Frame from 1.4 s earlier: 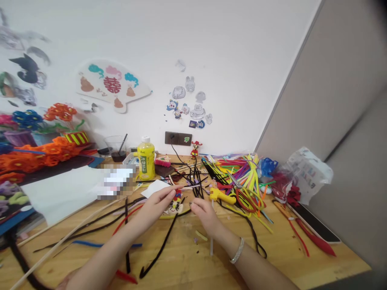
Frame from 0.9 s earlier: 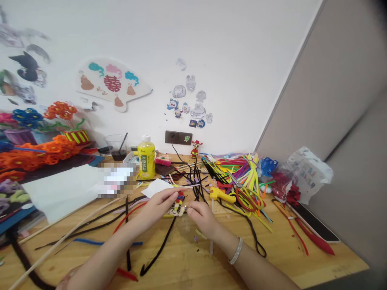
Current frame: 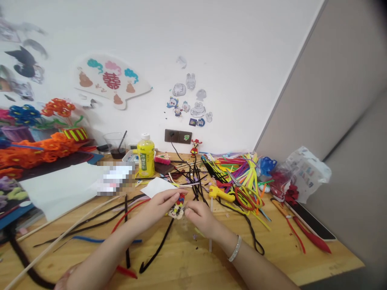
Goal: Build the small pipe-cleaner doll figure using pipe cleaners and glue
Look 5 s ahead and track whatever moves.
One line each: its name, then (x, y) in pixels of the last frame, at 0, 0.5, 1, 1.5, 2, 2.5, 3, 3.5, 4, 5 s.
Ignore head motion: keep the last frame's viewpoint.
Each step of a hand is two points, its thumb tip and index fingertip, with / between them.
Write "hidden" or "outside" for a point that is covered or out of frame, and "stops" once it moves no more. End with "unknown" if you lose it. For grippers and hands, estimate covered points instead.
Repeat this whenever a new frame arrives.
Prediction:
small multicolored pipe-cleaner doll: (178, 206) (176, 198) (183, 195) (183, 189) (183, 188) (183, 187) (184, 188) (181, 200) (187, 192) (187, 193)
cream-colored lighter: hidden hidden (191, 201) (190, 201) (191, 201) (189, 202) (189, 202) (195, 200) (200, 196) (200, 196)
left hand: (184, 194)/(189, 193) (177, 188)/(182, 186) (178, 190)/(181, 187) (180, 188)/(178, 185) (179, 188)/(177, 184) (177, 187)/(177, 183) (177, 187)/(177, 184) (181, 191)/(184, 186) (187, 196)/(181, 205) (187, 197)/(183, 200)
right hand: (186, 211)/(191, 218) (195, 197)/(197, 206) (191, 201)/(189, 207) (190, 202)/(193, 210) (192, 202)/(196, 210) (190, 203)/(194, 212) (188, 205)/(192, 213) (186, 203)/(188, 203) (189, 197)/(192, 199) (190, 197)/(192, 198)

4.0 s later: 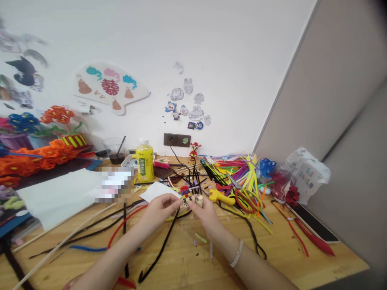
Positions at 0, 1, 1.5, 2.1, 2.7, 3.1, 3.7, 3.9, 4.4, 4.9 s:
small multicolored pipe-cleaner doll: (186, 197) (186, 198) (186, 195) (179, 200) (180, 204) (181, 201) (182, 200) (186, 197) (167, 189) (163, 193)
small white paper square: (156, 192) (156, 192) (156, 192) (156, 192) (156, 192) (156, 192) (156, 192) (166, 200) stops
left hand: (186, 201)/(180, 209) (186, 202)/(182, 205) (183, 197)/(181, 202) (179, 194)/(181, 193) (181, 197)/(181, 196) (180, 194)/(181, 195) (181, 195)/(182, 194) (168, 188)/(164, 183) (170, 187)/(171, 186) (167, 190)/(167, 189)

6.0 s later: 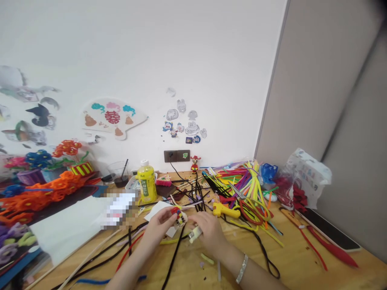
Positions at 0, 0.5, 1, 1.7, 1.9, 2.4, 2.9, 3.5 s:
small multicolored pipe-cleaner doll: (180, 216) (163, 214) (160, 216) (160, 217) (161, 216) (163, 219) (164, 217) (165, 216)
cream-colored lighter: (195, 234) (197, 225) (192, 251) (191, 255) (191, 256) (194, 247) (198, 239) (198, 239)
left hand: (177, 214)/(177, 211) (162, 213)/(162, 207) (159, 227)/(165, 210) (164, 221)/(165, 206) (165, 215)/(164, 207) (163, 213)/(161, 209) (163, 213)/(165, 209) (166, 211)/(166, 210)
right hand: (193, 224)/(189, 222) (204, 227)/(196, 223) (196, 247)/(189, 247) (189, 241)/(191, 245) (188, 243)/(190, 245) (181, 248)/(190, 253) (206, 225)/(210, 236) (199, 236)/(206, 244)

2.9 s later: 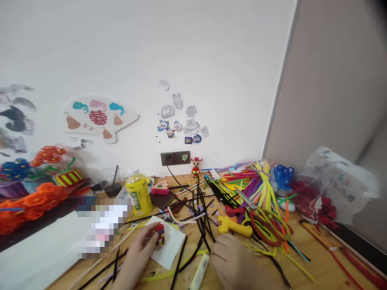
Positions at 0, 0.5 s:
right hand: (211, 256)/(217, 268) (203, 268)/(212, 277)

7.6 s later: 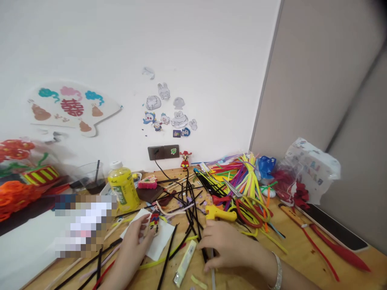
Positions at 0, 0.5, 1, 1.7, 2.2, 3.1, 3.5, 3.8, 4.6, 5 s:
black pipe cleaner: (198, 234) (188, 229) (171, 235) (156, 245) (152, 255) (149, 259) (151, 258) (151, 259) (146, 272) (147, 278)
left hand: (154, 227)/(151, 216) (165, 239)/(168, 228) (173, 263)/(180, 259) (187, 270)/(191, 257) (184, 272)/(192, 265) (171, 274)/(186, 248) (175, 277)/(190, 252) (177, 284)/(192, 259) outside/(196, 262) (188, 288)/(205, 280)
right hand: (203, 275)/(199, 252) (193, 259)/(187, 256) (189, 269)/(183, 267) (189, 265)/(191, 257) (189, 258)/(192, 255) (189, 265)/(189, 267) (194, 258)/(193, 261) (194, 260)/(195, 261) (195, 270)/(197, 269) (197, 277)/(197, 280)

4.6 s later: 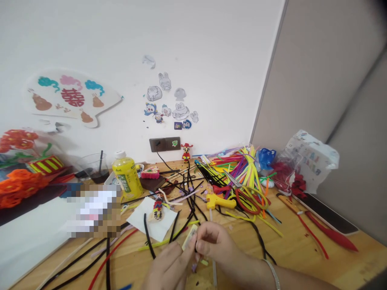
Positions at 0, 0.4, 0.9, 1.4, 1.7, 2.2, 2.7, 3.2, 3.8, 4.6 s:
cream-colored lighter: (189, 238) (189, 238) (189, 238) (189, 238) (185, 250) (198, 222) (197, 217) (197, 223) (202, 228) (199, 218)
black pipe cleaner: (152, 250) (153, 254) (145, 252) (134, 249) (130, 252) (128, 252) (130, 252) (136, 254) (141, 257) (140, 257)
left hand: (185, 265)/(198, 240) (191, 262)/(206, 256) (184, 250)/(197, 237) (174, 242)/(178, 232) (174, 237)/(177, 230) (171, 236)/(174, 229) (172, 238)/(176, 229) (178, 245)/(184, 236) (183, 249)/(189, 253) (183, 245)/(189, 246)
right hand: (198, 247)/(199, 247) (199, 252)/(199, 255) (198, 238)/(199, 241) (204, 213)/(203, 215) (193, 250)/(191, 240) (202, 228)/(201, 223) (199, 225)/(199, 225) (202, 220)/(206, 238) (195, 237)/(192, 235) (204, 225)/(199, 227)

